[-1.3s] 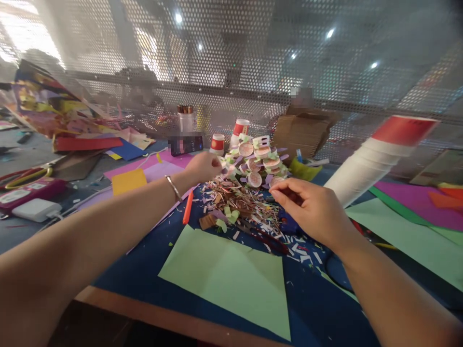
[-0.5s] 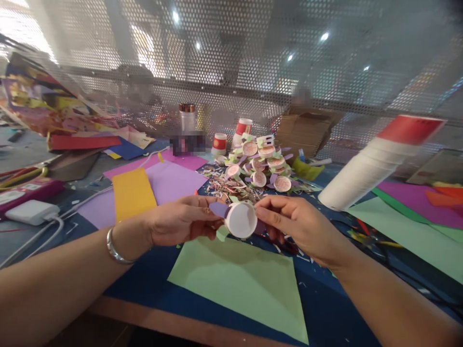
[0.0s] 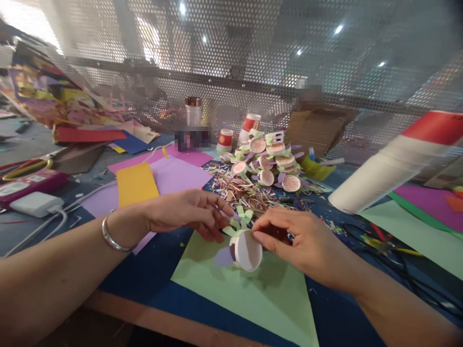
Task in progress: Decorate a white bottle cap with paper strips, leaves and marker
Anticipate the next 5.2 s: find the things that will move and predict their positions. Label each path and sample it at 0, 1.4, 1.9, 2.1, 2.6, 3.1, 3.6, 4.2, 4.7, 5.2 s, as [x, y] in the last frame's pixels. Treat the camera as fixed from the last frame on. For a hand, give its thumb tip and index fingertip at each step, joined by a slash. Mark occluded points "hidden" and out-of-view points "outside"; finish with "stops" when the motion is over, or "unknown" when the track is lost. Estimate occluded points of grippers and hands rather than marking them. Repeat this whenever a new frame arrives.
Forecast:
white cap craft with green and purple paper pieces: [247, 251] [229, 247] [229, 247] [229, 247] [230, 246] [233, 250] stops
orange marker: hidden [199, 205] [237, 224] [258, 238] [282, 232] [268, 235] [263, 237] [265, 241] [271, 237] [265, 235]
left hand: [228, 231]/[232, 222] [206, 212]/[202, 203] [237, 240]/[231, 218] [264, 238]/[252, 220] [234, 266]/[238, 231] [232, 268]/[239, 240] [232, 273]/[237, 241] stops
right hand: [255, 234]/[255, 242] [258, 227]/[253, 231] [254, 229]/[243, 214] [260, 232]/[248, 222] [253, 233]/[250, 242] [244, 239]/[240, 248] [240, 238]/[234, 246] [242, 244]/[239, 251] [249, 240]/[248, 251] [241, 236]/[239, 245]

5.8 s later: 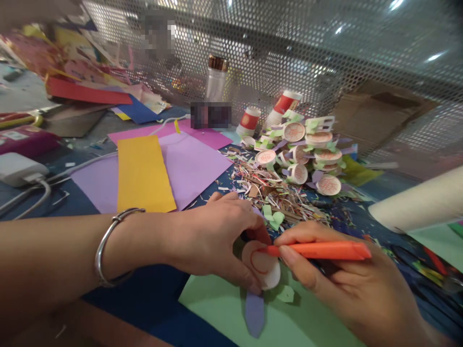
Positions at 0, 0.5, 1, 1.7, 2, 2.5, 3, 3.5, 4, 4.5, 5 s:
orange marker: [315, 252] [325, 260] [327, 265] [314, 256] [320, 266] [317, 253] [325, 262] [320, 265] [315, 257] [325, 263] [323, 256]
right hand: [284, 248]/[281, 262] [291, 256]/[288, 268] [293, 262]/[292, 282] [280, 252]/[277, 263] [287, 258]/[287, 279] [284, 249]/[280, 259] [288, 257]/[285, 273] [282, 259]/[282, 275] [280, 251]/[279, 268] [286, 256]/[283, 270] [290, 253]/[287, 271]

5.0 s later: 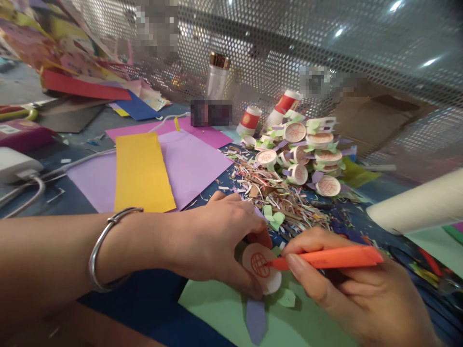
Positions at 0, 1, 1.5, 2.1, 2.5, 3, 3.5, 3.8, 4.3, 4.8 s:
orange marker: [326, 258] [331, 263] [321, 257] [318, 260] [319, 254] [328, 252] [325, 255] [330, 266] [335, 277] [332, 274]
right hand: [292, 255]/[289, 273] [297, 257]/[294, 277] [285, 253]/[279, 265] [280, 256]/[279, 273] [283, 250]/[279, 264] [292, 245]/[291, 264] [289, 249]/[286, 262] [289, 251]/[288, 263] [293, 262]/[290, 274] [294, 261]/[295, 280]

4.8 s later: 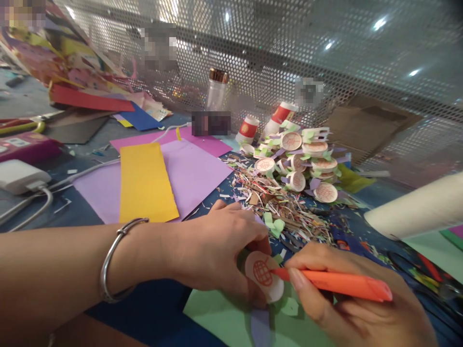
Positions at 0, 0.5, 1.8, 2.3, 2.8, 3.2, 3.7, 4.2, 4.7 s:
orange marker: [331, 281] [332, 282] [318, 269] [324, 284] [310, 275] [318, 280] [314, 285] [317, 275] [324, 261]
left hand: [266, 314]/[264, 263] [264, 313]/[264, 262] [267, 309]/[261, 264] [263, 308]/[262, 263] [263, 303]/[257, 265] [263, 303]/[259, 266] [261, 309]/[260, 264] stops
right hand: [295, 268]/[297, 288] [298, 267]/[300, 287] [282, 257]/[275, 264] [286, 273]/[280, 281] [275, 267]/[269, 275] [283, 272]/[283, 290] [278, 277]/[278, 300] [288, 271]/[296, 299] [291, 259]/[303, 290]

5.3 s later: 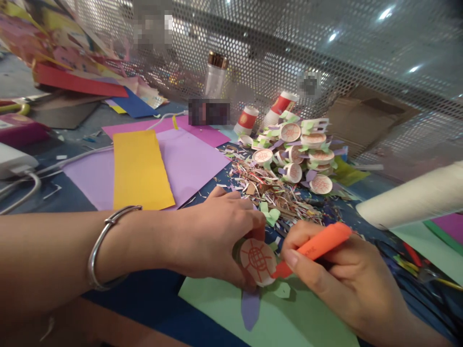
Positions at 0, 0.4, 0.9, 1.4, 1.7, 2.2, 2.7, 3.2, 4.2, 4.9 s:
orange marker: [312, 251] [327, 247] [329, 252] [323, 252] [317, 248] [319, 266] [322, 264] [316, 265] [304, 260] [302, 257]
left hand: [254, 292]/[259, 247] [257, 293]/[257, 245] [259, 296]/[257, 248] [259, 295]/[258, 248] [258, 296]/[258, 247] [256, 296]/[257, 247] [255, 294]/[257, 248] [254, 294]/[257, 248] [260, 292]/[253, 251] [255, 288]/[249, 251]
right hand: [287, 246]/[304, 279] [298, 244]/[312, 277] [295, 247]/[299, 273] [292, 246]/[296, 272] [292, 245]/[297, 271] [288, 260]/[295, 288] [290, 259]/[299, 289] [283, 260]/[287, 281] [274, 257]/[275, 278] [269, 257]/[266, 269]

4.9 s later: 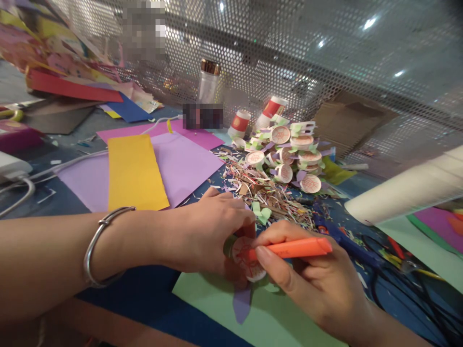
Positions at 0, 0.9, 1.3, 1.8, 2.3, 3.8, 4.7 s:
orange marker: [288, 251] [286, 247] [287, 240] [288, 240] [284, 240] [309, 241] [303, 240]
left hand: [247, 284]/[242, 249] [245, 286]/[242, 248] [249, 290]/[242, 246] [249, 291]/[247, 245] [248, 291]/[244, 247] [247, 289]/[249, 245] [250, 289]/[251, 245]
right hand: [258, 252]/[256, 264] [260, 248]/[258, 259] [260, 242]/[257, 250] [262, 239]/[260, 251] [258, 241]/[254, 250] [277, 236]/[278, 254] [275, 236]/[276, 256]

